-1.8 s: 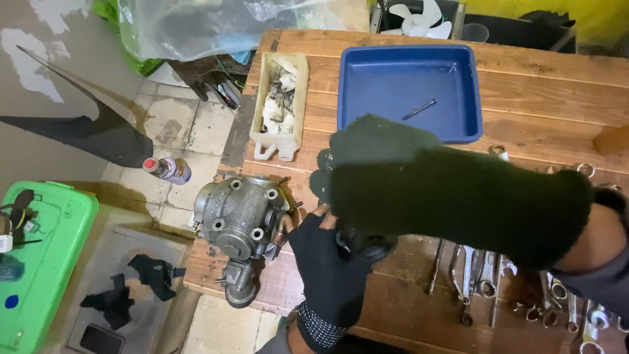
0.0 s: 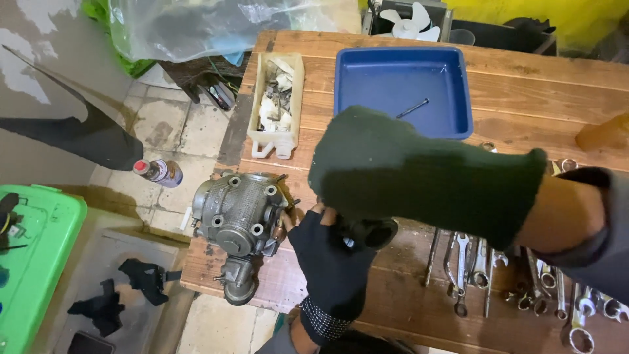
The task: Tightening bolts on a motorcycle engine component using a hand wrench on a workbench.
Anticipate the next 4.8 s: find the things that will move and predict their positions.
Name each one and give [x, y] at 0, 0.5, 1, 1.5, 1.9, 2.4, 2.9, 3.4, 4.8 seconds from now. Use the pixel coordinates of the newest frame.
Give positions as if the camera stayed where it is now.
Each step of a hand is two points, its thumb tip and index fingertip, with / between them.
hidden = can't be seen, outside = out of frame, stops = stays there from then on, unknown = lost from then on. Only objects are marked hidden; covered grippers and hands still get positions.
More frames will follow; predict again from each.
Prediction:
left hand: [393, 226]/[356, 202] [388, 223]/[346, 213] [386, 217]/[349, 201] [382, 225]/[338, 197] [355, 223]/[341, 198] [357, 221]/[345, 203] [354, 219]/[343, 203] [361, 229]/[340, 198] [354, 235]/[343, 203]
right hand: [339, 178]/[326, 198] [355, 181]/[368, 190] [350, 189]/[346, 186] [347, 188]/[341, 185] [327, 200]/[372, 179] [345, 189]/[374, 179] [334, 191]/[370, 192] [336, 192]/[367, 193] [339, 187]/[361, 176]

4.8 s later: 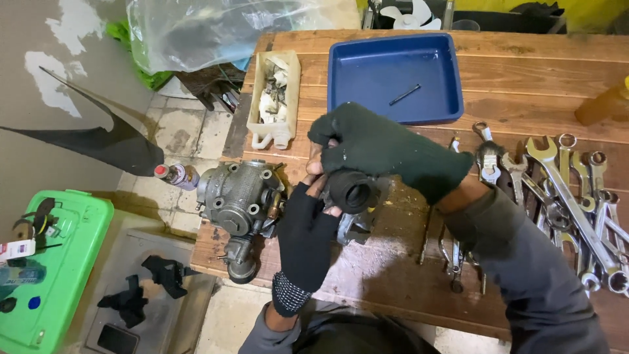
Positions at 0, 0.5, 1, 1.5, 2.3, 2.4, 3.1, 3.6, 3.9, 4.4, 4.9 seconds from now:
right hand: [317, 158]/[335, 146] [311, 160]/[347, 151] [307, 159]/[339, 161] [306, 169]/[340, 140] [307, 169]/[338, 144] [305, 171]/[336, 145] [310, 168]/[314, 173] [308, 165]/[316, 170] [308, 170]/[322, 168] [306, 164]/[323, 172] [305, 166]/[335, 165]

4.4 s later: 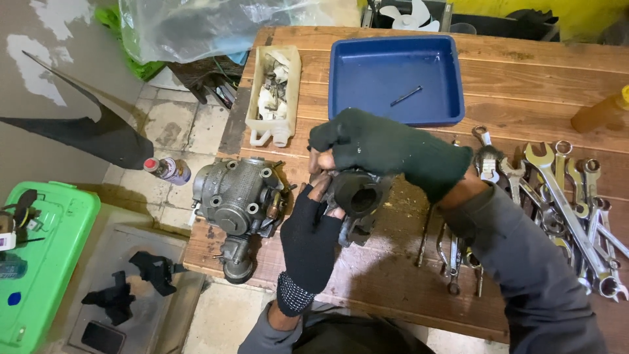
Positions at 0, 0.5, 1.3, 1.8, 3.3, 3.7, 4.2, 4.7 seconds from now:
right hand: [314, 165]/[331, 173] [312, 166]/[343, 166] [315, 165]/[312, 168] [317, 170]/[316, 165] [317, 171]/[316, 165] [316, 171]/[316, 167] [315, 173]/[322, 170] [317, 175]/[337, 168]

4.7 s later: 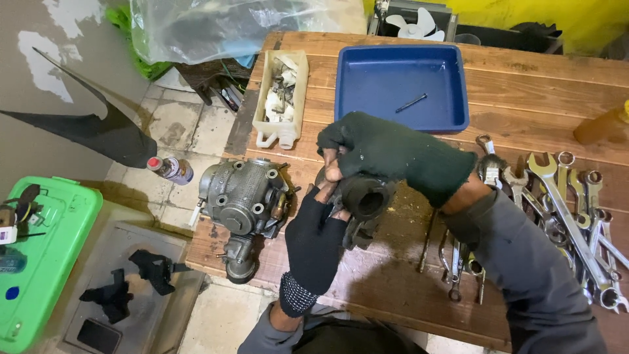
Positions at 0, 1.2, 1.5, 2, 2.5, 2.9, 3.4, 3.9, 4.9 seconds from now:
right hand: [324, 176]/[345, 170] [322, 175]/[344, 169] [324, 172]/[350, 166] [329, 176]/[342, 169] [330, 177]/[341, 172] [327, 174]/[339, 177] [326, 177]/[345, 168] [327, 177]/[337, 173] [337, 152]/[327, 155]

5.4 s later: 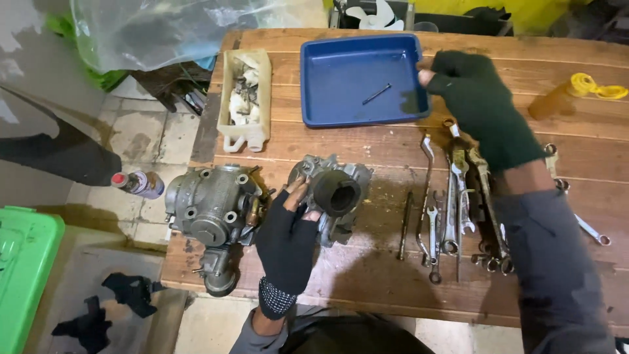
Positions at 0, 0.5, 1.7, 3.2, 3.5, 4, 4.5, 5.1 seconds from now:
metal carburetor with black rubber intake: [333, 195] [330, 194] [320, 218] [319, 232] [320, 237] [323, 238] [320, 239] [318, 240]
left hand: [310, 213]/[307, 184] [304, 209]/[307, 187] [316, 210]/[308, 190] [313, 212]/[302, 190] [307, 214]/[297, 187] [307, 220]/[300, 196] [318, 221]/[297, 191] [300, 218]/[294, 189]
right hand: [424, 76]/[414, 70] [389, 93]/[385, 91] [268, 189]/[281, 203] [288, 203]/[285, 204] [288, 195]/[288, 193] [293, 210]/[286, 203] [284, 196]/[299, 202] [287, 197]/[299, 196]

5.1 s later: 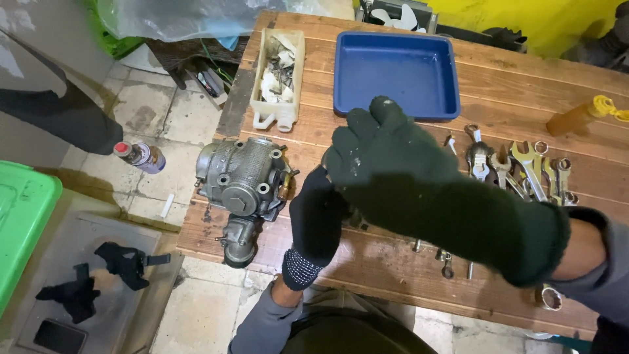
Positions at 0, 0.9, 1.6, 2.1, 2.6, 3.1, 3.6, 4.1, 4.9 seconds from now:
right hand: [342, 168]/[358, 167] [343, 167]/[351, 167] [339, 164]/[354, 170] [343, 170]/[352, 170] [343, 174]/[348, 171] [345, 169]/[347, 169] [341, 174]/[342, 174] [348, 171]/[353, 164] [344, 173]/[353, 166]

